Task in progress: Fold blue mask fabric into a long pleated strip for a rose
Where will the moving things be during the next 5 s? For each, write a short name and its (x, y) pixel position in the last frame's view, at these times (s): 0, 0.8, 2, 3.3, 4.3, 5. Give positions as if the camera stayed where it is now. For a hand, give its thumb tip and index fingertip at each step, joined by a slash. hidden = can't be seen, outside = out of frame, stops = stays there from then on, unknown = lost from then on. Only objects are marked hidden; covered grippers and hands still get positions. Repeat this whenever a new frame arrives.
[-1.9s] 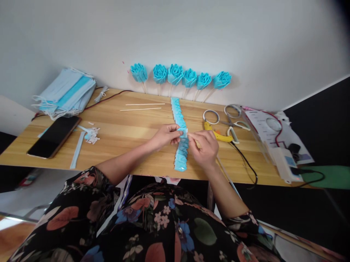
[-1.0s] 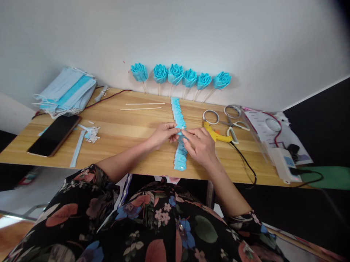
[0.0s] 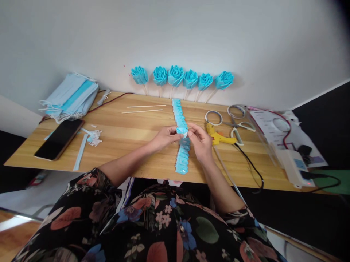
left hand: (185, 136)/(182, 137) (185, 139)/(178, 140) (186, 137)/(183, 136) (150, 200)/(157, 205) (146, 177)/(147, 180) (184, 137)/(181, 129)

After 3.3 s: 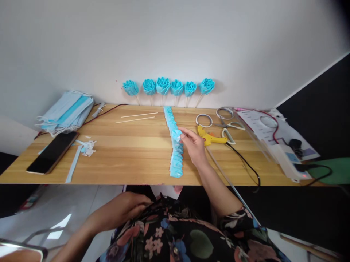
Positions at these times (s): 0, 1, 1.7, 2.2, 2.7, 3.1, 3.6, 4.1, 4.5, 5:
left hand: (145, 207)/(153, 212) (144, 186)/(145, 190) (175, 139)/(172, 132) (177, 135)/(173, 137) (179, 137)/(173, 140) (177, 134)/(173, 138) (178, 135)/(170, 139) (177, 134)/(172, 138) (178, 136)/(171, 139) (178, 133)/(171, 138)

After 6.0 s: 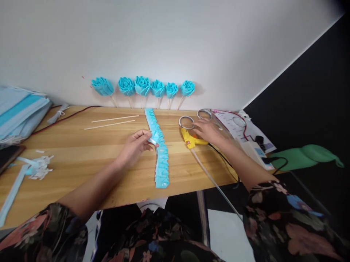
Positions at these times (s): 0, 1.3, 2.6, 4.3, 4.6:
small folded blue fabric petal: (154, 139) (146, 152) (143, 153) (141, 145) (144, 147)
thin white tape roll: (186, 122) (172, 135) (168, 139) (154, 126) (159, 131)
white-handled scissors: hidden hidden hidden (216, 149) (194, 161)
left hand: (154, 134)/(150, 138) (155, 143)/(162, 142) (154, 142)/(159, 148) (145, 126)/(155, 136) (150, 132)/(160, 141)
right hand: (195, 130)/(191, 127) (181, 127)/(176, 131) (173, 129)/(177, 138) (228, 141)/(204, 138) (203, 157)/(178, 159)

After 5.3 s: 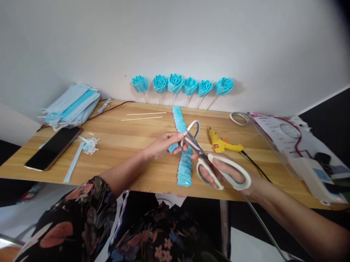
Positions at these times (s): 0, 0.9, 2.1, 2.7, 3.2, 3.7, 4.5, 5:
small folded blue fabric petal: (173, 147) hidden (176, 132) (173, 147) (173, 147) (176, 145) (182, 134) (181, 139)
thin white tape roll: (191, 134) (188, 132) (216, 121) stops
white-handled scissors: (213, 162) (213, 186) (259, 155) stops
small white piece of tape: hidden (177, 164) hidden (246, 135) (253, 134) hidden hidden (189, 139)
left hand: (186, 134)/(187, 147) (189, 142)/(189, 147) (182, 117)/(188, 120) (171, 138)/(175, 124) (171, 137)/(171, 138) (173, 142)/(172, 143) (184, 134)/(185, 133) (182, 138)/(178, 144)
right hand: (212, 158)/(194, 161) (218, 186)/(195, 175) (267, 144)/(260, 143) (249, 136)/(246, 137) (258, 135)/(253, 136) (214, 126)/(205, 130) (200, 137)/(188, 137) (195, 141)/(190, 138)

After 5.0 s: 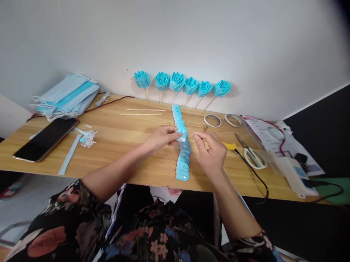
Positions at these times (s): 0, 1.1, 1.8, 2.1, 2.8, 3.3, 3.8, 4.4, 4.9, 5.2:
small white piece of tape: (190, 135) (184, 140) (183, 141) hidden hidden hidden hidden hidden hidden hidden
left hand: (183, 134)/(178, 140) (183, 136)/(180, 142) (187, 136)/(180, 143) (187, 141)/(184, 142) (185, 137)/(182, 140) (186, 134)/(182, 136) (186, 134)/(181, 137) (184, 127)/(182, 133) (187, 141)/(182, 143) (185, 132)/(179, 137)
right hand: (195, 137)/(191, 134) (190, 139)/(184, 138) (186, 138)/(186, 126) (188, 135)/(186, 126) (190, 136)/(188, 127) (185, 141)/(183, 130) (183, 142)/(186, 146) (186, 139)/(187, 144) stops

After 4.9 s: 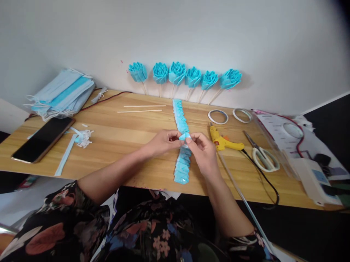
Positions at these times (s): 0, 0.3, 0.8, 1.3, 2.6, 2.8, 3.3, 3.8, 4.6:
left hand: (186, 141)/(180, 144) (183, 132)/(178, 137) (184, 134)/(177, 140) (186, 139)/(180, 143) (184, 136)/(183, 138) (184, 137)/(182, 139) (181, 136)/(181, 140) (183, 134)/(181, 134) (181, 133)/(179, 137)
right hand: (187, 138)/(188, 142) (186, 139)/(189, 144) (191, 136)/(189, 144) (188, 138)/(188, 141) (189, 139)/(187, 139) (188, 139)/(185, 139) (187, 140)/(184, 139) (190, 137)/(188, 138) (194, 138)/(192, 135)

